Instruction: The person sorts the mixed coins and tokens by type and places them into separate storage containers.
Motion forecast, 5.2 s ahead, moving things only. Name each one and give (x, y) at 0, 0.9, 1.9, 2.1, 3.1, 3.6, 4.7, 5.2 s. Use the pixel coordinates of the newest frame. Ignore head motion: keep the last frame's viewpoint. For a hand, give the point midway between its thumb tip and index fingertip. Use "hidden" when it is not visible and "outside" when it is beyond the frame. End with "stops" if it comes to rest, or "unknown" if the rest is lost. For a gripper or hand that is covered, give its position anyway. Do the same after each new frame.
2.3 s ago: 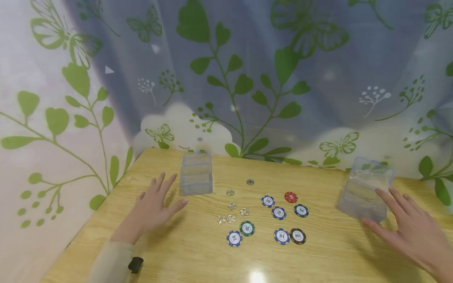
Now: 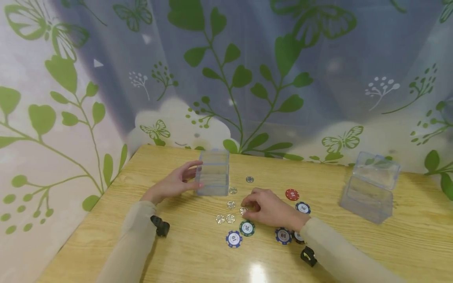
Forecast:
silver coin: (243, 211) (245, 209) (244, 193) (241, 187) (219, 178) hidden hidden hidden
right hand: (242, 209) (244, 207) (244, 190) (241, 184) (222, 174) (220, 176) (230, 182) (236, 199)

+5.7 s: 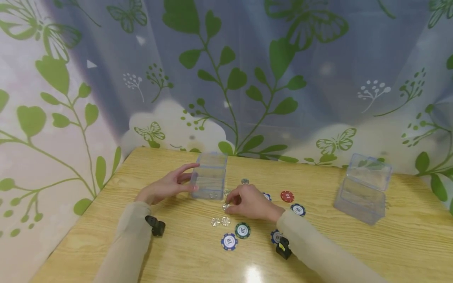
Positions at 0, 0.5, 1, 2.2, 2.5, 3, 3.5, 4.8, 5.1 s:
silver coin: (226, 207) (229, 209) (231, 206) (229, 187) (223, 183) (217, 180) (212, 179) hidden hidden
right hand: (226, 205) (229, 207) (231, 205) (229, 184) (224, 180) (218, 177) (214, 176) (232, 168) (240, 171)

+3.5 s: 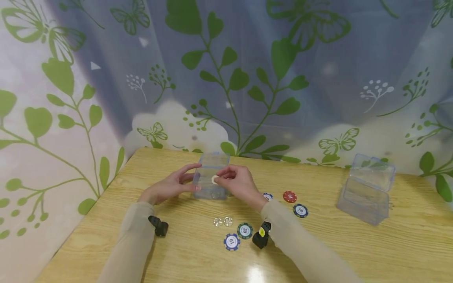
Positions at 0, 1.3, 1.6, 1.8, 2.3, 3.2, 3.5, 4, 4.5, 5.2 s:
right hand: (216, 176) (234, 168) (242, 171) (245, 175) (246, 179) (246, 181) (247, 185) (246, 183) (248, 184) (248, 187)

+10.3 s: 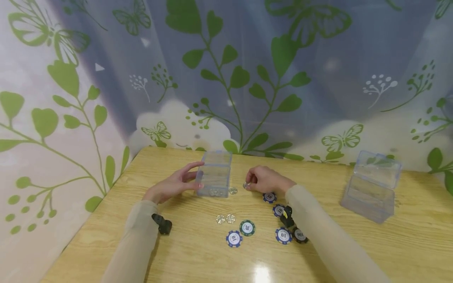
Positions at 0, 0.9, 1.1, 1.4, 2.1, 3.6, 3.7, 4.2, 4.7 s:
right hand: (246, 184) (248, 191) (248, 191) (249, 192) stops

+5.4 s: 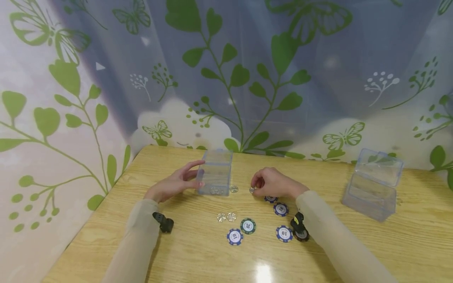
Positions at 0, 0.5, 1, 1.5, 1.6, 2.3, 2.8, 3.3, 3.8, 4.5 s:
silver coin: (253, 189) (254, 190) (253, 190) (255, 190) (255, 189) (241, 184) (241, 184) (240, 190) (238, 189) (241, 194)
silver coin: (234, 189) (234, 189) (234, 189) (234, 189) (234, 189) (234, 189) (234, 189) (234, 189) (234, 192) (240, 195)
right hand: (252, 189) (253, 189) (253, 190) (253, 187) (253, 187) (251, 187) (242, 182) (241, 189) (234, 191) (242, 194)

